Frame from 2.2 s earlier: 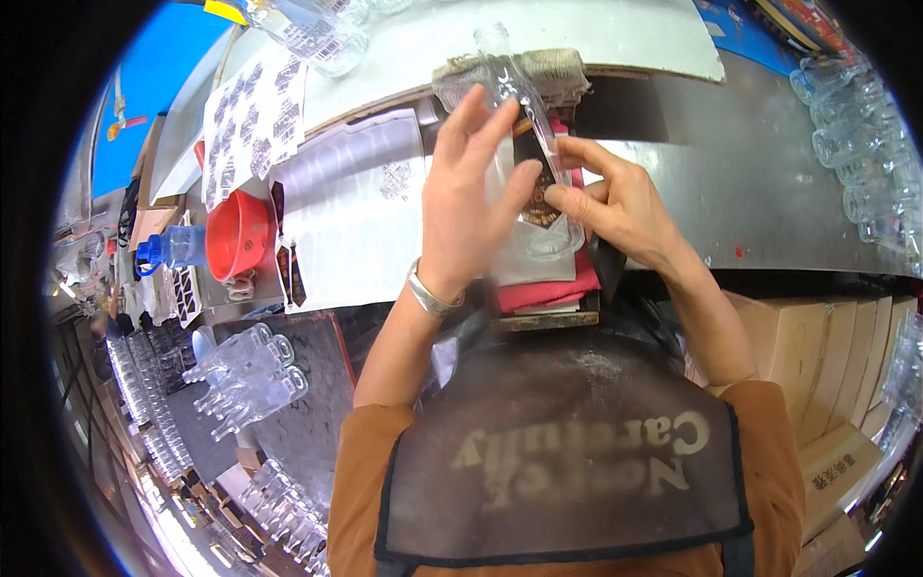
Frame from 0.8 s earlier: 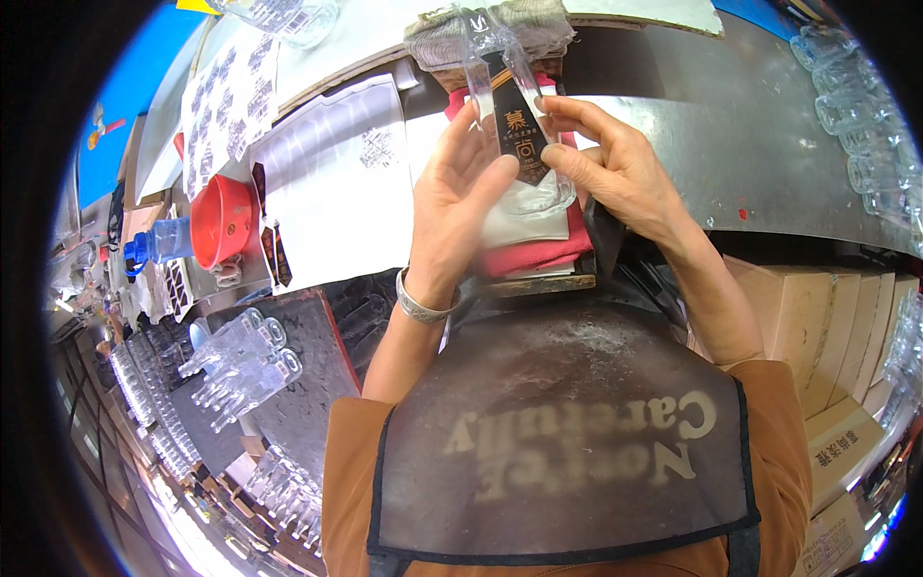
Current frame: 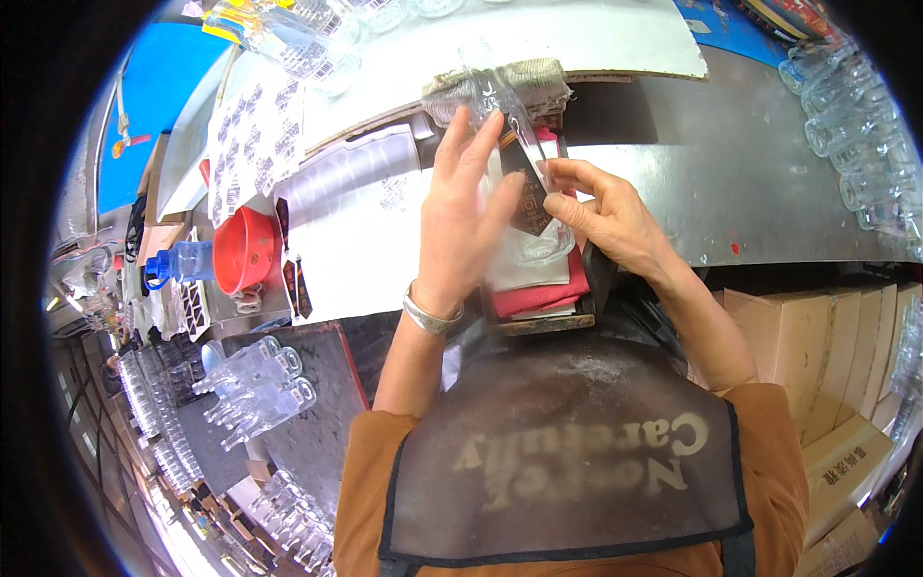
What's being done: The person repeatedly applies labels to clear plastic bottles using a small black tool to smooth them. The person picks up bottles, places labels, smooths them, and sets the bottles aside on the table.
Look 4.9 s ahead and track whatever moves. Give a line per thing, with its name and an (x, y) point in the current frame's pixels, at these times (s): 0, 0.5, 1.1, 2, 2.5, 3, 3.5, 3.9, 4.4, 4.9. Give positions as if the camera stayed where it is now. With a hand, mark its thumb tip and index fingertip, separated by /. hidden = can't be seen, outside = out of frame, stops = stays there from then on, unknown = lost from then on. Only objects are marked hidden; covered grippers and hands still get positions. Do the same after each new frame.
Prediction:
black scraper card: (600, 274) (601, 272) (529, 90) (585, 188) (588, 180) (546, 94) (507, 71) (558, 90) (550, 131) (539, 135)
left hand: (515, 181)/(495, 116) (517, 180)/(498, 117) (521, 180)/(460, 103) (485, 108)/(485, 118) (485, 109)/(493, 121) (499, 118)/(503, 124) (503, 116)/(499, 121) (490, 101)/(488, 130) (481, 95)/(491, 139) (529, 234)/(445, 142)
right hand: (547, 199)/(544, 168) (547, 201)/(544, 165) (526, 92)/(505, 59) (504, 110)/(535, 135) (541, 80)/(527, 131) (545, 80)/(538, 56) (512, 57)/(498, 35) (567, 70)/(575, 51) (556, 115)/(566, 88) (524, 133)/(488, 117)

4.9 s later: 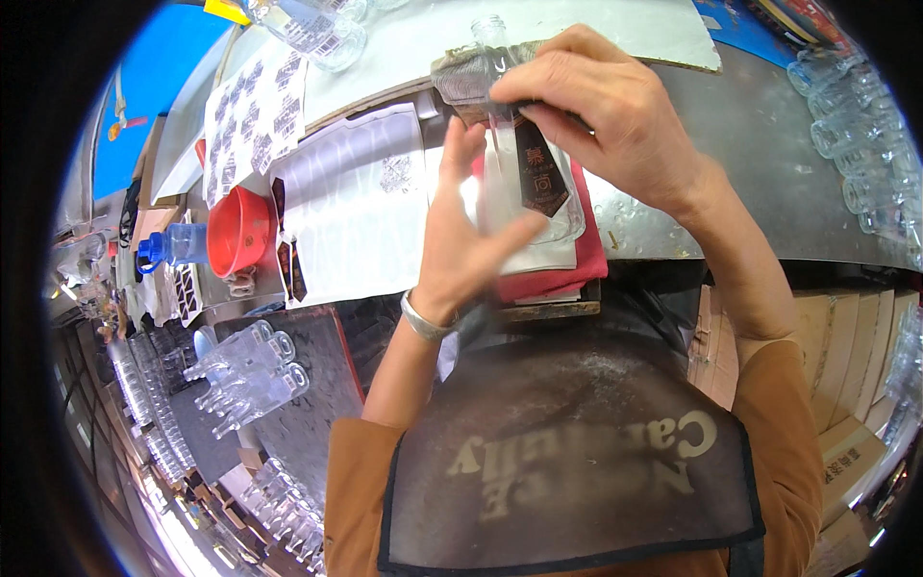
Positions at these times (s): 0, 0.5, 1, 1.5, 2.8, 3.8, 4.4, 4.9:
black scraper card: (555, 115) (574, 177) (588, 231) (567, 63) (620, 246) hidden hidden (616, 235)
barcode label: hidden hidden hidden hidden hidden (282, 169) (534, 161) (530, 155)
left hand: (537, 218)/(453, 121) (555, 246)/(471, 146) (540, 247)/(504, 155) (549, 250)/(492, 152) (567, 236)/(481, 134) (270, 178)/(278, 167) (541, 231)/(546, 194) (517, 175)/(503, 115)
right hand: (539, 113)/(504, 93) (544, 204)/(515, 197) (625, 237)/(596, 225) (568, 78)/(547, 50) (586, 156)/(548, 191) (591, 254)/(585, 175) (563, 235)/(571, 163) (565, 162)/(558, 132)

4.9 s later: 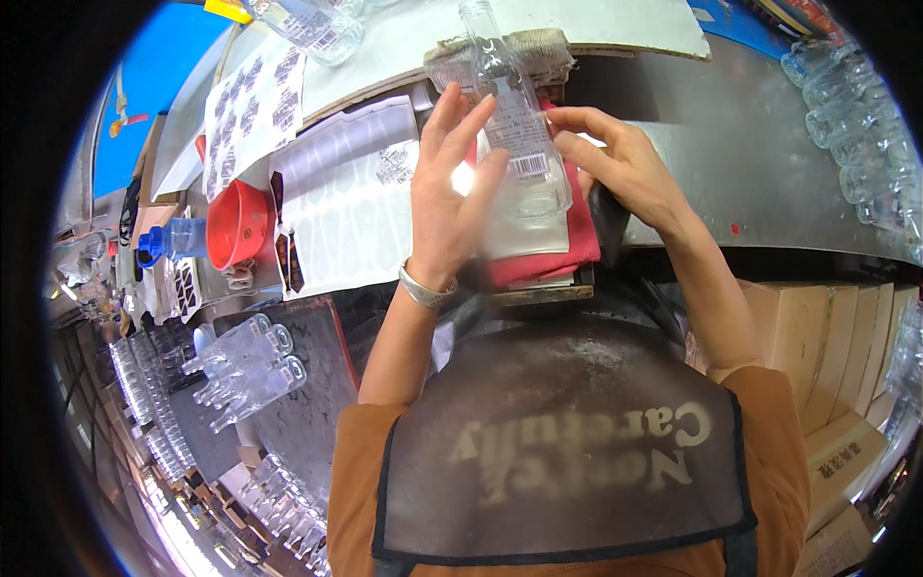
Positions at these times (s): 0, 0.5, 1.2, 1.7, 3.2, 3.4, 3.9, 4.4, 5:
clear bottle: (513, 118) (512, 121) (516, 124) (522, 131) (507, 133) (507, 135) (513, 121) (517, 135) outside
black scraper card: (607, 219) (591, 221) (633, 151) (543, 111) (546, 164) (559, 121) (570, 138) (581, 159) (774, 16)
barcode label: (521, 141) (514, 146) (521, 144) (529, 153) (507, 152) (505, 161) (516, 162) (527, 163) (672, 27)
left hand: (507, 160)/(493, 102) (514, 165)/(494, 108) (518, 168)/(501, 110) (530, 175)/(462, 96) (515, 236)/(451, 142) (516, 237)/(454, 143) (509, 231)/(441, 142) (510, 112)/(471, 90) (547, 191)/(511, 108)
right hand: (555, 147)/(549, 120) (537, 160)/(543, 118) (609, 104)/(588, 104) (561, 87)/(546, 56) (568, 163)/(561, 138) (572, 120)/(568, 94) (526, 162)/(496, 158) (599, 141)/(569, 130) unknown

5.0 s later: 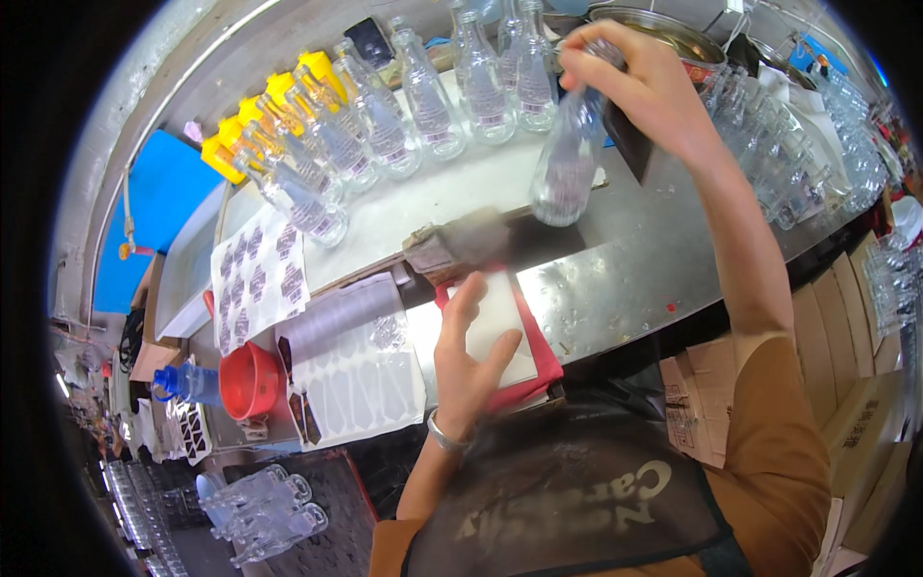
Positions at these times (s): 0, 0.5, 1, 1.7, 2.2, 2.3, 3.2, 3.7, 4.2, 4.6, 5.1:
clear bottle: (573, 144) (565, 96) (566, 119) stops
clear bottle: hidden hidden (693, 120) (528, 283) (476, 290) (476, 289) (499, 282) (499, 282) (487, 287) (488, 286) (482, 290)
black scraper card: (629, 138) (599, 96) (603, 144) (604, 236) (561, 387) (561, 387) (580, 353) (589, 336) hidden hidden hidden
barcode label: (568, 179) (571, 121) stops
black tie-shaped label: hidden hidden hidden hidden hidden hidden hidden (353, 403) (353, 410) (347, 418) (389, 295)
left hand: (509, 334)/(472, 277) (508, 317)/(494, 274) (511, 324)/(499, 284) (536, 337)/(512, 263) (480, 335)/(449, 297) (482, 335)/(450, 298) (353, 386)/(318, 384) (380, 440)/(354, 417) (360, 440)/(352, 434) (354, 445)/(351, 435) (387, 325)/(392, 319)
right hand: (563, 72)/(567, 64) (561, 29)/(576, 5) (695, 88)/(701, 78) (551, 167)/(523, 151) (507, 344)/(503, 296) (509, 341)/(503, 293) (555, 287)/(542, 277) (556, 289)/(545, 280) (526, 347)/(516, 294) (531, 346)/(520, 298) (521, 348)/(513, 300)

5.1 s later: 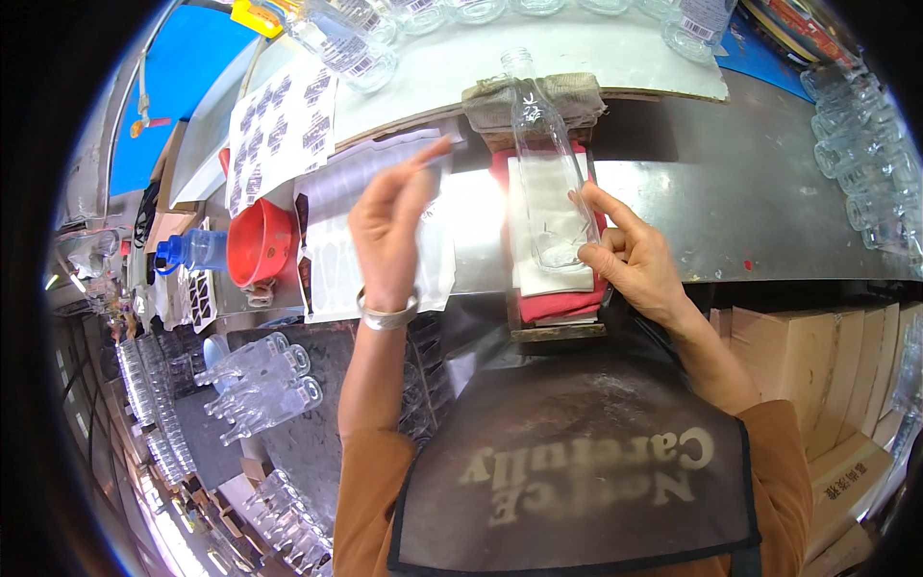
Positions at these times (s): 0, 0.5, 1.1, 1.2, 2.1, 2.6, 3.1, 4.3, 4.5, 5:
black scraper card: hidden (634, 299) (621, 286) (621, 286) (624, 279) (629, 291) stops
black tie-shaped label: (433, 153) (562, 193) stops
left hand: (423, 190)/(431, 184) (560, 238)/(558, 219) (554, 197)/(542, 129) (555, 195)/(538, 127) (556, 194)/(529, 121) (553, 230)/(512, 163) (551, 221)/(517, 164) (541, 224)/(513, 165) (533, 209)/(499, 146) (546, 186)/(531, 126)
right hand: (583, 253)/(586, 192) (591, 232)/(585, 191) (567, 215)/(576, 166) (567, 213)/(576, 165) (574, 215)/(576, 169) (581, 222)/(579, 182) (578, 214)/(577, 182) (586, 208)/(575, 186) (581, 208)/(574, 184) (575, 218)/(573, 188)

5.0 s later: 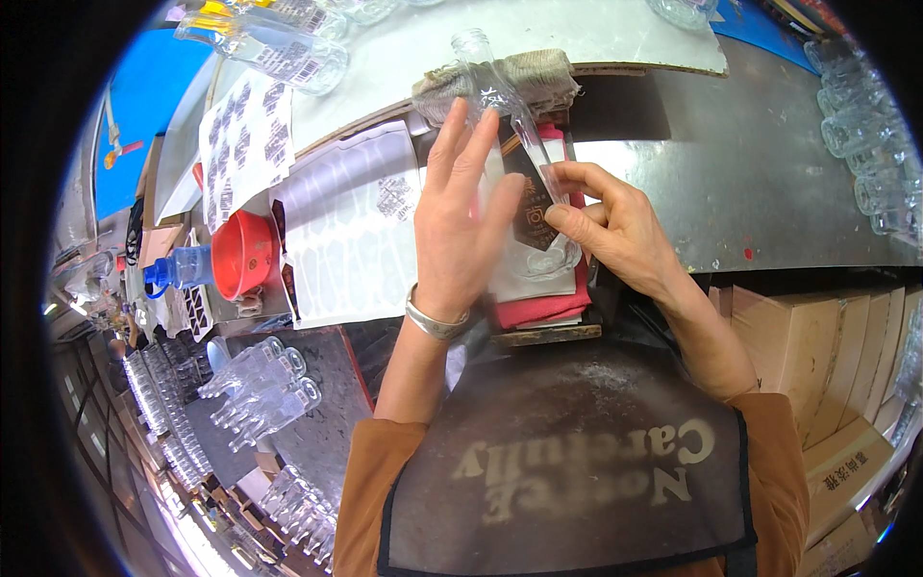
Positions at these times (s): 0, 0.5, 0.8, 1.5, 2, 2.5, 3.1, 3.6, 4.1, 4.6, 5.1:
black scraper card: (609, 288) (616, 278) (638, 155) (527, 77) (527, 65) (555, 131) (501, 166) (539, 231) (592, 269) (564, 80) (612, 143)
left hand: (515, 182)/(492, 116) (512, 178)/(480, 114) (497, 126)/(471, 114) (507, 125)/(477, 116) (505, 120)/(478, 113) (455, 113)/(473, 119) (426, 148)/(443, 140) (421, 163)/(439, 150) (492, 208)/(466, 156) (493, 205)/(471, 154) (504, 100)/(476, 119)
right hand: (551, 215)/(550, 177) (579, 180)/(566, 163) (654, 114)/(631, 108) (530, 58)/(507, 31) (531, 57)/(518, 27) (561, 132)/(536, 106) (530, 178)/(492, 168) (550, 214)/(523, 202) (607, 256)/(586, 247) (566, 95)/(543, 49) (604, 90)/(572, 93)

